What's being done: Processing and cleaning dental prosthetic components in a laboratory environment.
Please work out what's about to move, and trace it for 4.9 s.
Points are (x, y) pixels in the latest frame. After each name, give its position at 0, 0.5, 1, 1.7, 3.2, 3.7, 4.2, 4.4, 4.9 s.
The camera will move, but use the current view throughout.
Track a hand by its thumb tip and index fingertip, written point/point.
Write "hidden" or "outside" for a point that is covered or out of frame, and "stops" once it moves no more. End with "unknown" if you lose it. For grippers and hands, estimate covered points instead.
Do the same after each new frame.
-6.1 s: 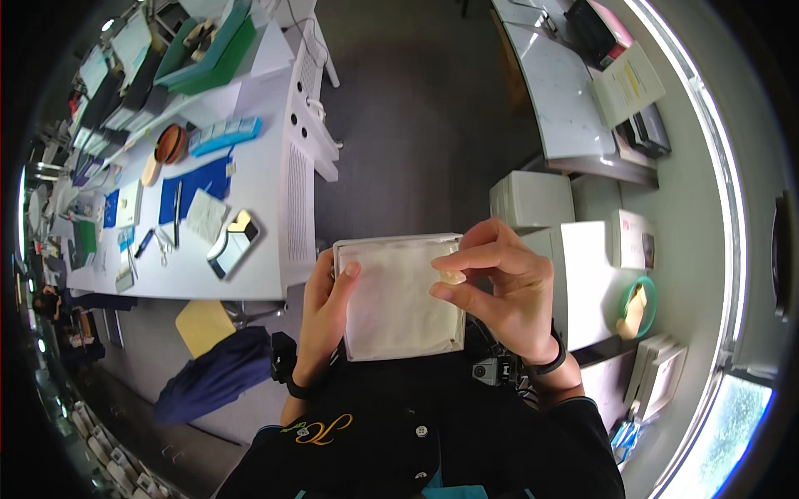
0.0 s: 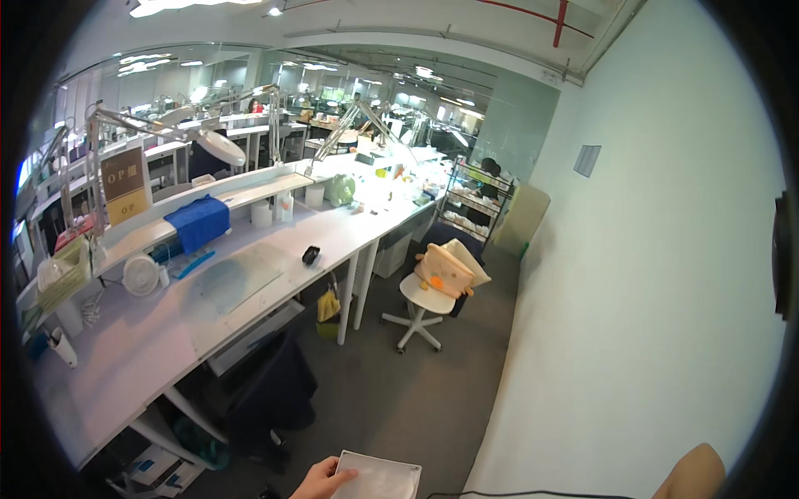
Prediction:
white rectangular tray: (378, 480) (414, 314) (399, 239) (360, 232) (373, 209) stops
flat white paper towel: hidden hidden (407, 207) (407, 207) (407, 207) (406, 211) (400, 213) (382, 219) (362, 224)
left hand: (354, 471)/(357, 464) (392, 320)/(393, 320) (386, 249)/(382, 252) (357, 238)/(352, 242) (402, 215)/(397, 215) (400, 216)/(392, 212) (395, 213)/(389, 215) (380, 212)/(372, 216) (371, 214)/(369, 218)

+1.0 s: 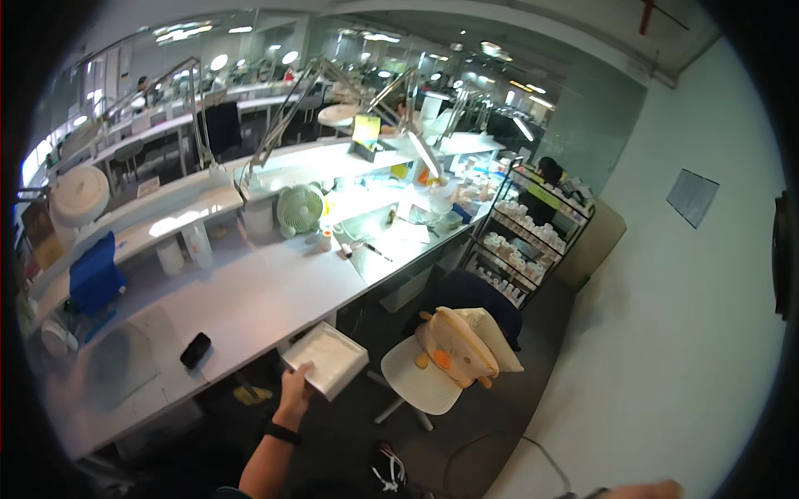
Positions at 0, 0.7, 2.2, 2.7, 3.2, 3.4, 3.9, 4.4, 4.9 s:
white rectangular tray: (326, 359) (302, 293) (323, 260) stops
flat white paper towel: (409, 240) (409, 240) (409, 240) (405, 247) (389, 254) (341, 274) (301, 285) (298, 295) (298, 295)
small pink nozzle bottle: (346, 251) (346, 251) (346, 251) (346, 251) (346, 251) (346, 251) (346, 251) (338, 261) (305, 235)
silver brush pen: (378, 252) (378, 252) (378, 252) (378, 252) (378, 252) (378, 252) (378, 252) (374, 253) (354, 257)
left hand: (306, 365)/(306, 361) (294, 305)/(290, 308) (397, 251)/(390, 250) (394, 254)/(381, 247) (379, 255)/(367, 258) (334, 265)/(321, 271) (325, 264)/(321, 269) (350, 260)/(347, 268) (313, 230)/(304, 237)
right hand: (627, 476)/(626, 452) (426, 267)/(424, 266) (527, 316)/(530, 318) (468, 229)/(467, 232) (431, 228)/(429, 231) (416, 239)/(413, 243) (384, 253)/(382, 253) (379, 257)/(381, 254) (353, 262)/(355, 263)

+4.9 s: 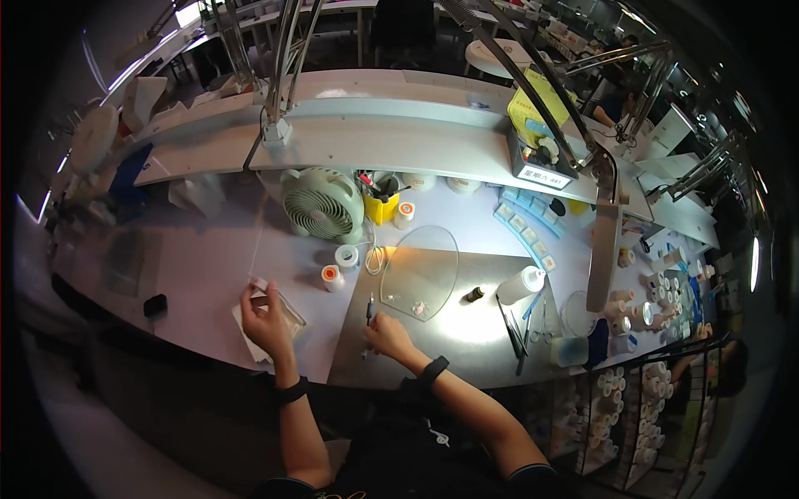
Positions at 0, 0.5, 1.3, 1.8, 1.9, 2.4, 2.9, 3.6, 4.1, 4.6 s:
small pink nozzle bottle: (260, 286) (291, 275) (283, 277) stops
silver brush pen: (370, 322) (346, 295) stops
small white jar with orange label: (332, 277) (332, 277) (302, 291) (405, 352) (449, 364) (566, 418) (557, 402) hidden hidden hidden
small white jar with gray label: (347, 258) (347, 258) (315, 285) (423, 352) (466, 365) (571, 429) hidden hidden hidden hidden
small white jar with orange label: (404, 213) (404, 213) (398, 215) (434, 251) (485, 288) (575, 437) (559, 424) (569, 426) hidden hidden
blue cloth: (598, 343) (598, 343) (598, 343) (598, 343) (598, 343) (598, 343) (598, 343) (598, 343) (598, 343) (588, 320)
left hand: (275, 285)/(263, 284) (291, 283)/(284, 280) (315, 299)/(300, 291) (412, 364)/(401, 346) (452, 373)/(443, 355) (564, 422)/(555, 411) (558, 408)/(552, 405) (541, 411)/(539, 410) (462, 408)/(457, 409) (496, 378)/(488, 378)
right hand: (366, 326)/(373, 326) (349, 296)/(356, 300) (388, 228)/(409, 223) (426, 259)/(441, 250) (473, 299)/(486, 287) (564, 431)/(570, 431) (553, 423)/(555, 426) (560, 421)/(564, 425) (645, 410)/(659, 408) (573, 333)/(589, 313)

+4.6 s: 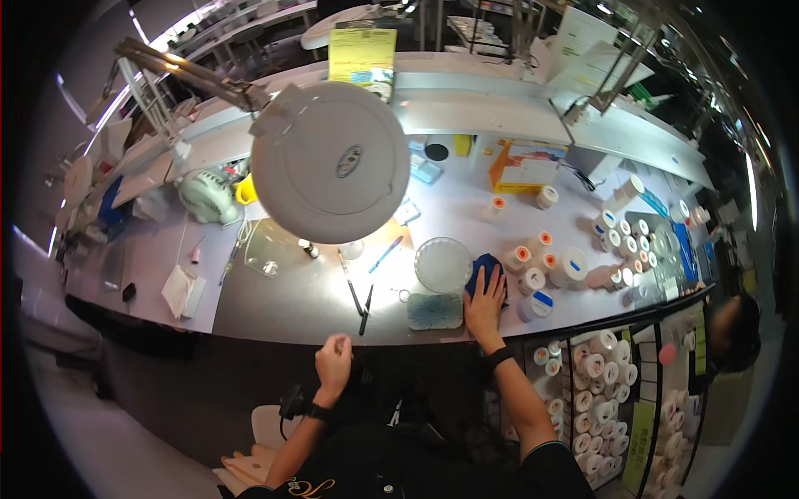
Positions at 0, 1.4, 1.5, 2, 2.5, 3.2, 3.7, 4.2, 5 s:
blue cloth: (486, 277) (315, 335) (279, 344) (316, 365) (348, 381) (395, 418) (428, 426) (427, 423) (351, 396)
bunch of dark slender tools: (360, 303) (242, 318) (223, 325) (238, 378) (243, 415) (322, 382) (374, 382) (379, 391) hidden
drawer with navy liner: hidden hidden hidden hidden (322, 352) (324, 375) stops
orange and yellow slender tools: hidden hidden hidden hidden hidden (350, 383) (374, 371) (373, 385) (333, 346)
left hand: (350, 339)/(347, 339) (250, 328)/(249, 336) (234, 333)/(236, 342) (249, 384)/(254, 392) (255, 420)/(258, 424) (323, 393)/(313, 389) (366, 388)/(362, 389) (363, 390)/(361, 391) (329, 350)/(323, 339)
right hand: (468, 294)/(485, 268) (323, 361)/(310, 340) (291, 366)/(277, 352) (325, 356)/(317, 343) (326, 385)/(326, 378) (403, 426)/(388, 419) (439, 437)/(425, 424) (442, 436)/(425, 422) (366, 409)/(350, 395)

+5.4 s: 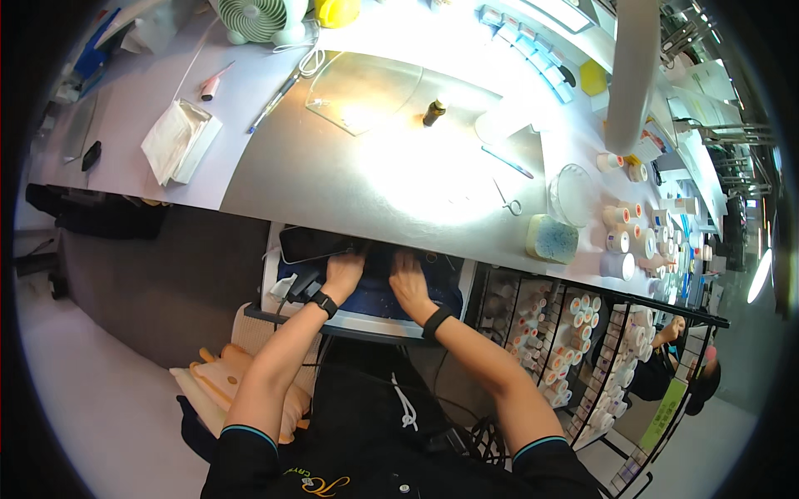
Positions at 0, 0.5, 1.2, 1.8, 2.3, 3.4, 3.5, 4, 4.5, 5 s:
blue cloth: (409, 308) (391, 295) (349, 306) (294, 283) (424, 308) (406, 309) (451, 309) (416, 268) (452, 283) (430, 293)
left hand: (359, 260)/(368, 237) (306, 280)/(284, 276) (277, 281)/(272, 278) (278, 282)/(258, 268) (289, 283)/(259, 270) (285, 284)/(259, 270) (285, 281)/(259, 268) (361, 271)/(361, 264) (364, 272)/(361, 277) (364, 275)/(362, 271)
right hand: (396, 275)/(398, 259) (402, 305)/(388, 286) (366, 319)/(346, 300) (308, 296)/(293, 280) (431, 319)/(432, 313) (406, 325)/(402, 318) (449, 328)/(447, 319) (412, 286)/(410, 258) (446, 294)/(444, 271) (438, 317)/(428, 300)

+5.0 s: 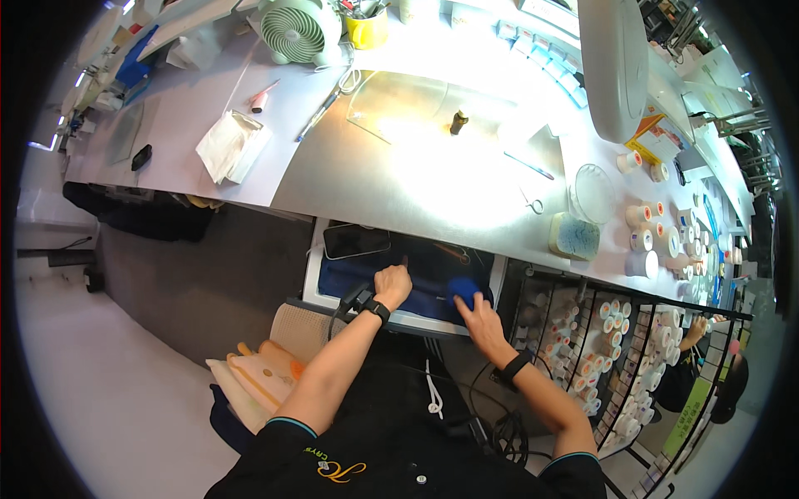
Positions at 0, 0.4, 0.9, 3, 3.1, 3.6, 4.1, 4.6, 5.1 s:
silver brush pen: (318, 114) (318, 114) (318, 114) (303, 125) (298, 130) (277, 132) (306, 113) (307, 118) (305, 129)
blue cloth: (463, 292) (493, 318) (528, 349) (316, 122) (321, 109) (312, 140) (319, 151) (417, 44) (431, 48)
left hand: (403, 275)/(402, 271) (400, 274)/(399, 264) (354, 265)/(350, 238) (298, 147)/(296, 148) (293, 154)/(291, 155) (273, 157)/(270, 154) (293, 125)/(296, 126) (310, 142)/(309, 142) (325, 135)/(321, 123)
right hand: (470, 316)/(461, 299) (512, 332)/(514, 324) (530, 359)/(529, 351) (331, 149)/(324, 119) (331, 136)/(326, 106) (313, 164)/(299, 139) (322, 176)/(310, 155) (421, 48)/(425, 48) (420, 53)/(425, 48)

